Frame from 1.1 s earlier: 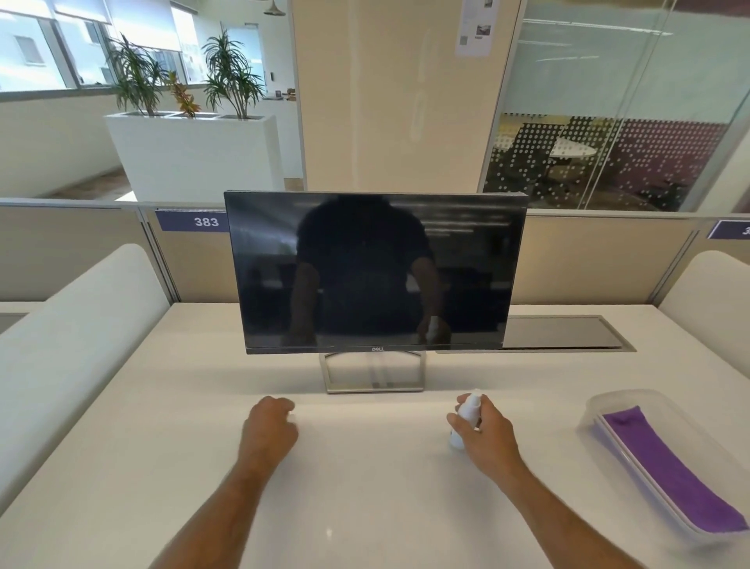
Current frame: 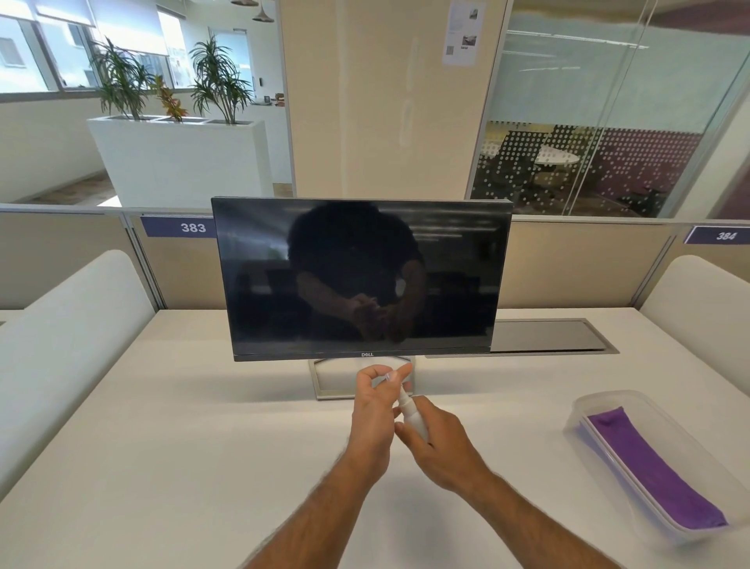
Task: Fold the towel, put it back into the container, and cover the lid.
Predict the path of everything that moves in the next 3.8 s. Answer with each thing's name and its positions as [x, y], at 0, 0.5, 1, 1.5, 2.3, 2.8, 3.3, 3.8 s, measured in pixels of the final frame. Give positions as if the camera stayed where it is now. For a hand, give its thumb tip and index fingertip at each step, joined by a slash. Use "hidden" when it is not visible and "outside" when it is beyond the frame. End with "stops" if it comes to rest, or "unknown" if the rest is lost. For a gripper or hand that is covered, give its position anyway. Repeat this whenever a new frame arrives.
small white spray bottle: [412, 419] [430, 430] [446, 432] [462, 424] [527, 376] [606, 388] [593, 415] [589, 420]
left hand: [403, 367]/[394, 365] [391, 370]/[420, 371] [398, 401]/[394, 394] [377, 456]/[343, 412] stops
right hand: [393, 416]/[397, 406] [412, 395]/[405, 416] [442, 379]/[433, 434] [462, 376]/[452, 421] [539, 343]/[536, 349] [621, 357]/[632, 366] [604, 389]/[615, 399] [590, 391]/[603, 400]

